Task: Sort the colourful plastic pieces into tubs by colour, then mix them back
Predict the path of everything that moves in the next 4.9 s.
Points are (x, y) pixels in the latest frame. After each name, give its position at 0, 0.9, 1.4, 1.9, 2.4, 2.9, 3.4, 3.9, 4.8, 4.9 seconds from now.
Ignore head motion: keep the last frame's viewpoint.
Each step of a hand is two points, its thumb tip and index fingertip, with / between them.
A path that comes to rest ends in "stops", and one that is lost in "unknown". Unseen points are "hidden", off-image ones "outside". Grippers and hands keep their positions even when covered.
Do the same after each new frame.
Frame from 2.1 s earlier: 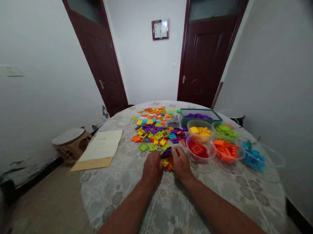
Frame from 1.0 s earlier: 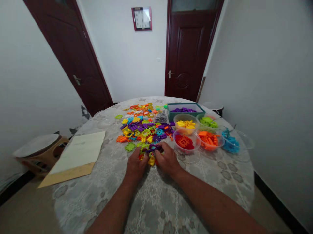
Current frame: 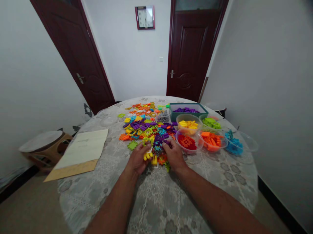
purple plastic block: (159, 148) (180, 135) (191, 106) hidden hidden hidden hidden hidden hidden hidden
lime green ring piece: hidden hidden hidden hidden (162, 135) (179, 131) (211, 122) hidden hidden hidden
flat purple lattice piece: hidden hidden hidden hidden (160, 145) (159, 142) (163, 143) (168, 145) (193, 129) (193, 130)
yellow ridged block: (148, 156) (147, 152) (147, 152) (150, 155) (153, 159) (152, 157) (154, 160) (157, 162) (146, 151) (146, 151)
left hand: (153, 145)/(150, 145) (150, 141)/(147, 142) (150, 141)/(148, 143) (154, 143)/(152, 144) (158, 148)/(158, 145) (157, 145)/(157, 143) (159, 147)/(159, 143) (163, 151)/(164, 146) (147, 146)/(149, 140) (146, 147)/(149, 140)
right hand: (164, 144)/(163, 143) (181, 140)/(178, 137) (190, 104)/(189, 102) (166, 137)/(163, 134) (166, 137)/(167, 139) (184, 133)/(185, 135) (216, 121)/(214, 118) (178, 146)/(175, 142) (199, 133)/(198, 131) (199, 133)/(198, 132)

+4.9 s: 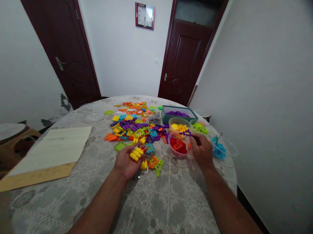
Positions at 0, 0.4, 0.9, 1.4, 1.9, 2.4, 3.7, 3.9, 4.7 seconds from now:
flat purple lattice piece: (186, 134) (177, 129) hidden hidden hidden hidden hidden hidden hidden
yellow ridged block: (136, 154) (141, 153) (145, 159) (148, 165) (146, 161) (139, 154) (165, 139) (183, 127) hidden
small white grid piece: (135, 147) (139, 144) (146, 150) (149, 154) (154, 149) (160, 136) hidden hidden hidden
orange ridged block: hidden hidden hidden hidden hidden (135, 158) (147, 155) (148, 154) (152, 155)
left hand: (137, 150)/(140, 142) (142, 149)/(142, 142) (147, 150)/(150, 144) (152, 156)/(155, 145) (149, 149)/(153, 147) (139, 152)/(143, 145) (148, 155)/(148, 144) (149, 152)/(148, 143) (152, 151)/(152, 146)
right hand: (191, 138)/(190, 136) (182, 128)/(181, 128) (159, 143)/(156, 141) (154, 157)/(150, 154) (159, 151)/(157, 152) (160, 146)/(158, 146) (168, 141)/(167, 136) (185, 130)/(186, 122) (154, 156)/(152, 152)

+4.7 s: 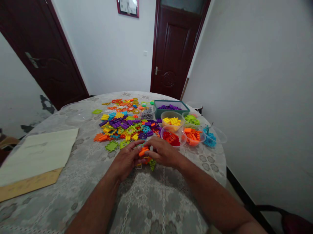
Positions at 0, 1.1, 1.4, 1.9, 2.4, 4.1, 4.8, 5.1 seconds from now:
flat orange square piece: (146, 160) (146, 160) (146, 160) (143, 159) (139, 158) hidden hidden hidden
left hand: (144, 148)/(144, 142) (140, 169)/(135, 143) (140, 179)/(135, 151) (146, 172)/(140, 150) (141, 162)/(142, 150) unknown
right hand: (146, 153)/(143, 149) (159, 159)/(150, 155) (156, 162)/(151, 159) (148, 164)/(144, 155) (143, 160)/(138, 155) (142, 157)/(139, 144) (143, 155)/(139, 147) (141, 156)/(140, 153)

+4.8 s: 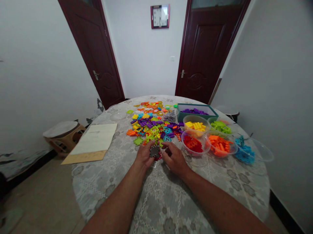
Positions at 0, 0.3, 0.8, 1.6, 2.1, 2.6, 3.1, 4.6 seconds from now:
grey gear piece: (155, 151) (158, 154) (164, 147) (170, 119) hidden hidden hidden hidden
lime green lattice piece: (154, 138) (156, 139) (156, 137) (160, 139) (165, 140) (170, 133) (221, 122) hidden
lime green flat piece: hidden hidden hidden (155, 140) (156, 142) (158, 141) (160, 146) (219, 123)
left hand: (157, 140)/(156, 141) (160, 142)/(159, 142) (159, 141)/(156, 140) (162, 143)/(160, 139) (164, 145)/(164, 140) (164, 144)/(161, 139) (158, 138)/(165, 139) (162, 145)/(166, 140)
right hand: (164, 152)/(161, 144) (162, 153)/(161, 150) (168, 145)/(166, 142) (175, 121)/(170, 121) (172, 138)/(167, 134) (177, 132)/(174, 131) (229, 122)/(227, 118) (227, 125)/(225, 118)

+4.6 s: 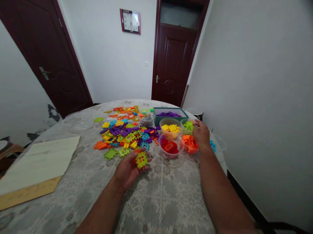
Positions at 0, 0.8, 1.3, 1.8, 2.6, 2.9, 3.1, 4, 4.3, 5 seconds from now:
lime green square piece: (142, 160) (144, 149) (163, 141) (190, 125) hidden hidden hidden hidden hidden hidden
flat orange square piece: hidden (138, 159) (137, 157) (143, 155) (143, 158) (152, 146) (175, 129) (194, 132) (194, 135) hidden
yellow ridged block: hidden hidden hidden (138, 161) (139, 164) (139, 160) (142, 158) (143, 157) (144, 153) (149, 154)
left hand: (139, 154)/(143, 148) (138, 150)/(141, 148) (135, 152)/(142, 145) (141, 152)/(143, 148) (140, 150)/(147, 150) (141, 161)/(144, 147) (144, 161)/(144, 146) (145, 153)/(145, 150) (146, 158)/(144, 148) (149, 157)/(148, 153)
right hand: (195, 126)/(193, 120) (145, 153)/(141, 147) (167, 140)/(162, 134) (193, 127)/(191, 120) (147, 154)/(140, 154) (156, 143)/(152, 142) (180, 128)/(177, 123) (198, 129)/(195, 128) (199, 131)/(196, 131) (152, 152)/(148, 150)

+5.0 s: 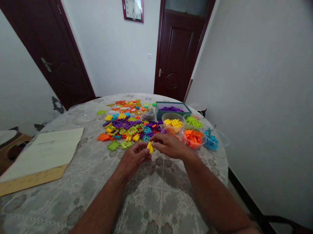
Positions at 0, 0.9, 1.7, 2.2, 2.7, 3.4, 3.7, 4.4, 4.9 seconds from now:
handful of mixed plastic pieces: hidden (139, 138) (139, 138) (138, 137) (136, 138) (133, 141) (130, 143) (133, 147) (134, 145)
left hand: (151, 149)/(149, 146) (128, 146)/(120, 137) (134, 151)/(124, 141) (136, 151)/(125, 140) (137, 151)/(126, 140) (135, 148)/(121, 138) (136, 150)/(124, 138) (136, 148)/(132, 135) (136, 143)/(130, 137)
right hand: (153, 145)/(150, 143) (146, 145)/(142, 138) (144, 120)/(149, 121) (140, 124)/(146, 125) unknown

